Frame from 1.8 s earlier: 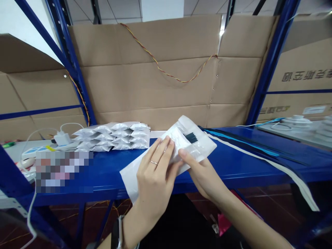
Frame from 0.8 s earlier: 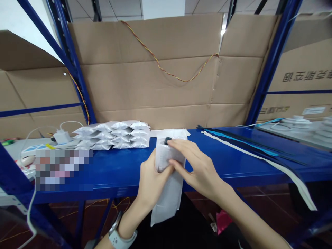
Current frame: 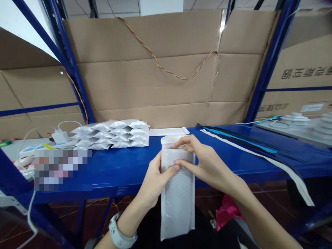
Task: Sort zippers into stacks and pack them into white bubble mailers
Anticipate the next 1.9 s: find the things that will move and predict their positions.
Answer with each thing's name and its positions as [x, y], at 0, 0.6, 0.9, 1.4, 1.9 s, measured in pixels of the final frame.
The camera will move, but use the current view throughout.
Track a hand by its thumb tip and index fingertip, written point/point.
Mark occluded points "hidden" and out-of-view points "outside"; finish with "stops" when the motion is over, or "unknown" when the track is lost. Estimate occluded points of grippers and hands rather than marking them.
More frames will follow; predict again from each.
white bubble mailer: [177, 188] [174, 185] [175, 194] [188, 201] [152, 195]
left hand: [182, 164]/[179, 150] [163, 151]/[164, 144] [152, 144]/[165, 141] [162, 160]/[169, 154] [145, 143]/[146, 146]
right hand: [180, 161]/[177, 149] [175, 156]/[173, 141] [179, 155]/[182, 149] [169, 165]/[168, 155] [169, 164]/[169, 139]

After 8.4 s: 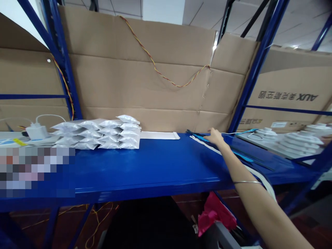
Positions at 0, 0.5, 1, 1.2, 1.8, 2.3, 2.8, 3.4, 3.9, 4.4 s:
white zipper: [236, 161] [225, 151] [214, 165] [190, 166] [172, 148] [170, 149] [173, 150] [185, 163] [188, 163] [135, 154]
navy zipper: [233, 150] [234, 149] [196, 152] [166, 154] [159, 148] [155, 149] [167, 150] stops
turquoise zipper: [233, 152] [229, 146] [187, 150] [161, 156] [157, 144] [144, 148] [129, 160] stops
dark gray zipper: hidden hidden [194, 146] [183, 148] [154, 153] [147, 151] hidden hidden hidden hidden
dark gray zipper: hidden hidden [191, 145] [181, 147] [154, 153] [147, 151] hidden hidden hidden hidden
right hand: [202, 136]/[207, 130] [208, 142]/[213, 139] [194, 156]/[193, 157] [167, 159]/[167, 160] [180, 150]/[182, 154] [180, 150]/[175, 138] [169, 161]/[163, 153] [151, 166]/[151, 168] [150, 170]/[151, 171] [185, 163]/[186, 165]

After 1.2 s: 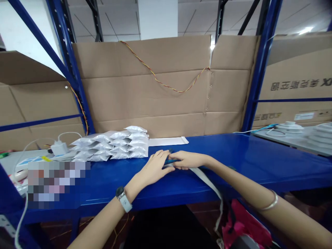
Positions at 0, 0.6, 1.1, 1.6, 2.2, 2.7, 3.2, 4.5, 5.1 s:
white zipper: [200, 173] [180, 154] [179, 156] [181, 157] [194, 170] [197, 170] [144, 164] [124, 179] [119, 182]
navy zipper: [174, 162] [167, 156] [164, 157] [175, 158] stops
turquoise zipper: [169, 164] [164, 153] [152, 157] [137, 171] stops
dark gray zipper: [192, 154] [163, 161] [156, 159] hidden hidden hidden hidden hidden hidden
dark gray zipper: [190, 152] [163, 161] [156, 159] hidden hidden hidden hidden hidden hidden
left hand: [174, 168]/[172, 155] [141, 162]/[137, 166] [134, 160]/[138, 158] [143, 163]/[143, 166] [158, 171]/[161, 173] [161, 171]/[160, 178] [90, 149]/[91, 154] [165, 188]/[161, 194] [163, 182]/[161, 186]
right hand: [176, 166]/[176, 167] [189, 155]/[192, 159] [190, 156]/[183, 144] [178, 169]/[172, 160] [159, 174]/[160, 177] [159, 179]/[161, 179] [196, 170]/[197, 171] [168, 186]/[168, 179] [167, 180]/[169, 173]

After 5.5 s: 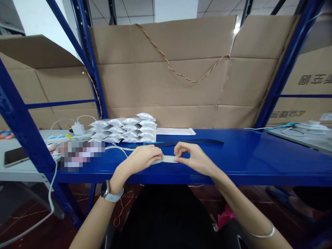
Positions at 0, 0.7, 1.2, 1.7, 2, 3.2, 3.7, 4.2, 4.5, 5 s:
white zipper: [137, 158] [171, 162] stops
navy zipper: [176, 142] [176, 142] [176, 142] [182, 141] [184, 139] [184, 147] [164, 140] [160, 146] [160, 151] [138, 152]
left hand: [161, 157]/[160, 160] [120, 157]/[114, 163] [146, 141]/[148, 143] [149, 142]/[149, 145] [152, 136]/[152, 137] [169, 151]/[168, 155] [128, 131]/[127, 136] [115, 137]/[113, 141] [136, 137]/[136, 138] [170, 153]/[167, 155]
right hand: [175, 159]/[176, 155] [224, 154]/[217, 144] [215, 150]/[211, 141] [216, 150]/[212, 140] [214, 148]/[211, 139] [170, 155]/[169, 157] [198, 148]/[200, 151] [202, 148]/[203, 150] [194, 144]/[190, 140] [177, 152]/[173, 147]

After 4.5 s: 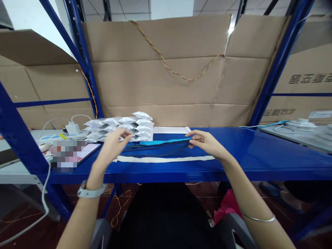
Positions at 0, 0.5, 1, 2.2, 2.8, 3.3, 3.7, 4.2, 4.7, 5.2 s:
navy zipper: [156, 150] [134, 152] [167, 139] [165, 157] stops
turquoise zipper: [162, 142] [162, 142] [162, 142] [162, 142] [163, 142] [166, 140] [182, 143] [168, 146] [184, 156] [148, 162]
left hand: [132, 137]/[132, 137] [166, 152]/[164, 154] [139, 142]/[135, 144] [135, 146]/[137, 147] [139, 142]/[141, 142] [144, 138]/[146, 138] [166, 154]/[166, 156] [155, 142]/[156, 144] [101, 131]/[101, 132] [174, 157]/[171, 165]
right hand: [190, 142]/[186, 138] [173, 151]/[169, 145] [200, 137]/[198, 129] [223, 143]/[222, 137] [216, 144]/[215, 139] [210, 144]/[208, 139] [168, 155]/[168, 159] [178, 148]/[177, 152] [221, 138]/[221, 141] [180, 149]/[186, 162]

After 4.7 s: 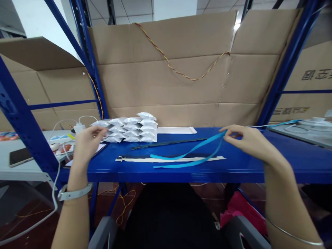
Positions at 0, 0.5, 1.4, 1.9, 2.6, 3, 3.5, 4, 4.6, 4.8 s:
turquoise zipper: [189, 156] [152, 161] [146, 163] [176, 134] [167, 160] stops
dark gray zipper: [171, 143] [171, 143] [171, 143] [171, 143] [171, 143] [173, 142] [173, 142] [186, 146] [190, 147] [191, 147]
left hand: [107, 131]/[107, 132] [179, 157]/[176, 165] [175, 156]/[171, 160] [133, 139]/[130, 143] [126, 145]/[125, 148] [139, 143]/[142, 143] [141, 142]/[141, 143] [168, 145]/[167, 151] [171, 149]/[164, 155] [170, 148]/[164, 155]
right hand: [227, 138]/[227, 141] [185, 149]/[191, 162] [179, 153]/[188, 163] [220, 130]/[220, 138] [211, 144]/[210, 141] [210, 145]/[210, 142] [210, 146]/[209, 143] [176, 155]/[175, 159] [172, 155]/[172, 160] [174, 154]/[175, 158]

